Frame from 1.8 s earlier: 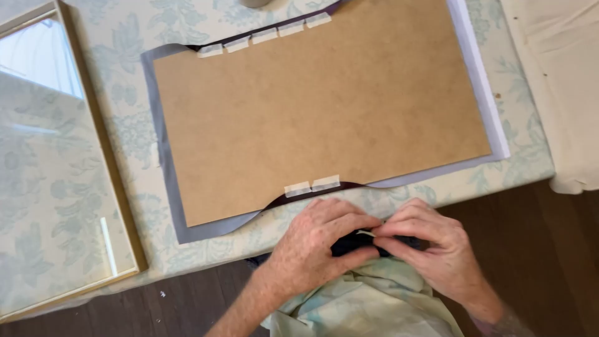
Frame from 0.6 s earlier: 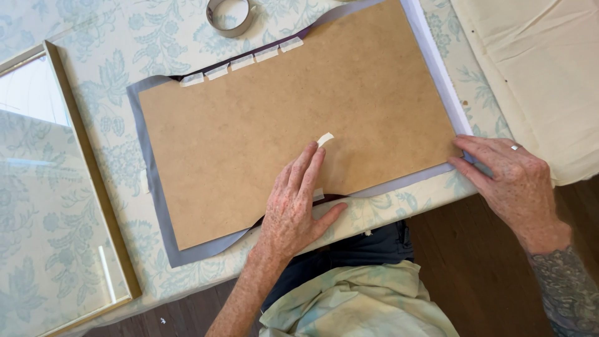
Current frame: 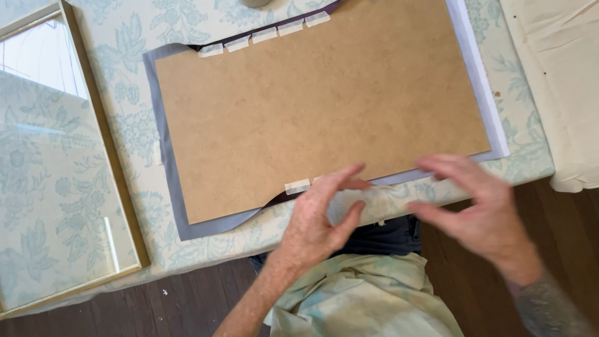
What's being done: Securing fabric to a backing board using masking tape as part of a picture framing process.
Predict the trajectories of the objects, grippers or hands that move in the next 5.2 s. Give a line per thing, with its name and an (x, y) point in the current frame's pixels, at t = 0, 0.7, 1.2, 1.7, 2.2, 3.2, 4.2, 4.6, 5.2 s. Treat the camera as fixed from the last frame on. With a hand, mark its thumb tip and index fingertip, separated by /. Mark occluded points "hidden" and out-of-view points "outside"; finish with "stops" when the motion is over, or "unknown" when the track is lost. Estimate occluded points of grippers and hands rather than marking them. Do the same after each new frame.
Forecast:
short masking tape strip: hidden hidden (346, 185) (349, 179) (350, 180) (351, 177) (352, 177) (351, 177) (356, 177)
grey and purple fabric: (279, 199) (342, 185) (342, 182) (344, 185) (345, 185) (348, 183) (346, 184) (347, 183) (355, 183)
left hand: (361, 204)/(360, 164) (323, 188)/(341, 175) (333, 186)/(345, 168) (340, 177)/(345, 155) (340, 177)/(346, 156) (343, 178)/(343, 158) (335, 182)/(347, 163) (338, 185)/(346, 174) (344, 177)/(339, 178)
right hand: (409, 210)/(417, 165) (347, 202)/(346, 199) (360, 190)/(356, 172) (359, 185)/(359, 168) (360, 184)/(359, 166) (359, 183)/(358, 166) (359, 185)/(365, 178) (361, 181)/(369, 178) (369, 192)/(367, 163)

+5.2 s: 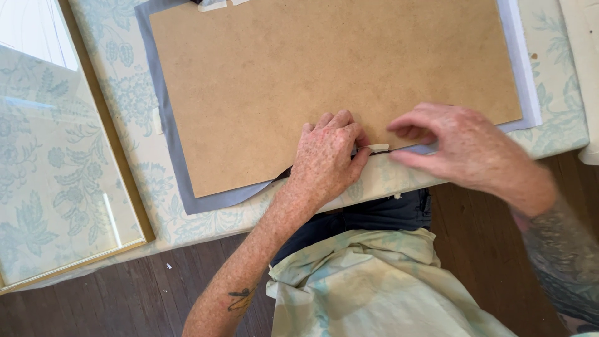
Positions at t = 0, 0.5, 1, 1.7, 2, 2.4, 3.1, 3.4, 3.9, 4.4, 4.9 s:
short masking tape strip: (377, 148) (370, 147) (370, 148) (369, 145) (369, 147) (367, 145) (369, 145) (364, 147) (364, 146) (370, 147) (372, 146)
grey and purple fabric: (377, 154) (369, 155) (368, 154) (367, 154) (367, 155) (365, 155) (353, 157) (350, 158) (352, 157) stops
left hand: (364, 148)/(358, 150) (359, 145)/(357, 146) (363, 148)/(355, 149) (363, 147)/(352, 149) (366, 147)/(352, 150) (360, 147)/(359, 148) (359, 137)/(354, 129) (356, 131)/(348, 119) (357, 142)/(345, 119) (352, 144)/(344, 135) (355, 151)/(342, 136)
right hand: (393, 163)/(391, 132) (379, 150)/(391, 145) (376, 152)/(389, 143) (373, 148)/(392, 146) (371, 150)/(392, 148) (371, 149)/(394, 148) (369, 150)/(387, 147) (368, 152)/(385, 147) (368, 155)/(391, 144) (383, 148)/(409, 140) (388, 148)/(410, 139)

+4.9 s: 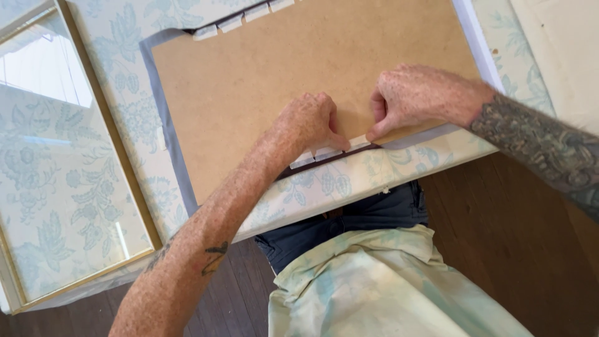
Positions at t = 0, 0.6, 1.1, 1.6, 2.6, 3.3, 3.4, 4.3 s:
cream masking tape roll: hidden outside outside (311, 16) (263, 108) (270, 107) (274, 105) (294, 100)
short masking tape strip: hidden hidden hidden hidden hidden (319, 103) (320, 102) (334, 98)
left hand: (343, 148)/(331, 135) (362, 167)/(354, 150) (350, 90)/(350, 58) (299, 40)/outside (305, 143)/(291, 100) (301, 119)/(312, 101) (303, 116)/(313, 100) (335, 106)/(334, 101)
right hand: (372, 142)/(391, 132) (398, 141)/(381, 132) outside (341, 75)/(338, 70) (311, 113)/(297, 99) (332, 96)/(331, 89) (333, 99)/(333, 86) (339, 101)/(334, 92)

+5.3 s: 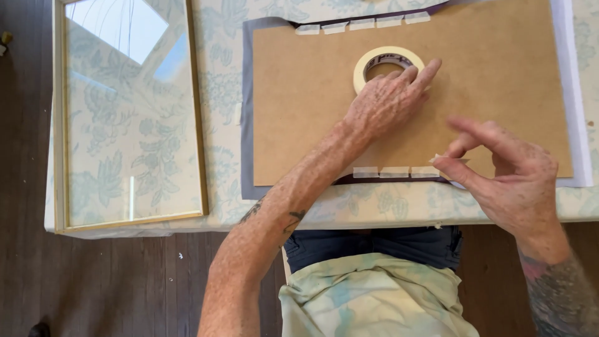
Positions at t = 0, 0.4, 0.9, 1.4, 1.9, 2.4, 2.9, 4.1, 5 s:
short masking tape strip: (438, 160) (392, 165) (366, 167) (369, 168) (342, 174) (340, 176) (336, 177) (329, 178) (333, 174)
grey and purple fabric: (408, 180) (408, 180) (408, 180) (408, 180) (351, 181) (353, 182) (354, 182) (348, 185) (324, 182)
left hand: (423, 90)/(436, 60) (336, 163)/(330, 158) (308, 200)/(290, 158) (308, 203)/(290, 161) (325, 190)/(323, 176) (317, 184)/(322, 172) (317, 184)/(322, 174) (316, 184)/(321, 177) (326, 189)/(323, 186)
right hand: (434, 165)/(450, 117) (407, 174)/(399, 162) (373, 171)/(368, 159) (373, 169)/(366, 158) (345, 174)/(339, 168) (336, 177)/(347, 163) (333, 177)/(345, 164) (329, 183)/(338, 170) (326, 182)/(337, 167)

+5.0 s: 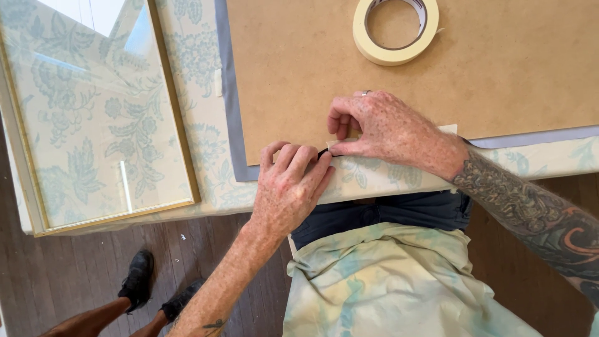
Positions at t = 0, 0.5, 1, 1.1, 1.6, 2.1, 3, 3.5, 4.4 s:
grey and purple fabric: (323, 153) (358, 151) (351, 153) (358, 151) (345, 155) (353, 150) stops
left hand: (329, 163)/(326, 159) (332, 164)/(324, 157) (338, 166)/(324, 157) (339, 168)/(323, 158) (338, 164)/(330, 146) (330, 147)/(328, 145) (330, 145)/(323, 146) (330, 140)/(323, 145) (322, 143)/(317, 139)
right hand: (328, 155)/(340, 135) (346, 135)/(353, 123) (351, 147)/(344, 116) (355, 135)/(349, 109) (356, 153)/(349, 133) (343, 149)/(360, 142) (341, 150)/(361, 145) (341, 148)/(357, 145) (339, 148)/(352, 142)

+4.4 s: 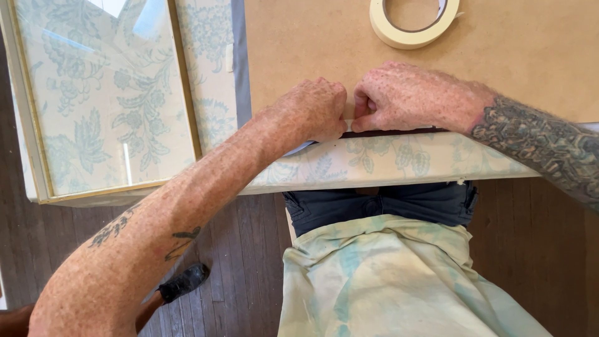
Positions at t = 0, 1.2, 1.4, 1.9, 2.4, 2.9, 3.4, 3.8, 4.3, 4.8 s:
cream masking tape roll: (414, 13) (414, 13) (414, 13) (414, 13) (414, 13) (414, 13) outside (419, 15) (432, 18) (438, 16)
short masking tape strip: (348, 124) (352, 126) (353, 124) (356, 125) (393, 120) stops
short masking tape strip: hidden hidden hidden hidden hidden hidden hidden (480, 35) (505, 48) (514, 41)
grey and purple fabric: (365, 134) (372, 134) (420, 133) stops
left hand: (335, 125)/(330, 121) (358, 129)/(322, 129) (346, 127)/(323, 125) (353, 127)/(324, 125) (369, 161)/(371, 136) (380, 156)/(375, 123) (427, 64)/(454, 10) (441, 54)/(475, 8) (479, 46)/(478, 43) (495, 33)/(492, 36)
right hand: (354, 128)/(367, 124) (364, 126)/(366, 115) (369, 124)/(369, 113) (370, 133)/(367, 112) (405, 138)/(392, 125) (454, 116)/(438, 88) (471, 37)/outside (494, 44)/(499, 19) (496, 62)/(508, 30) (495, 39)/(508, 31)

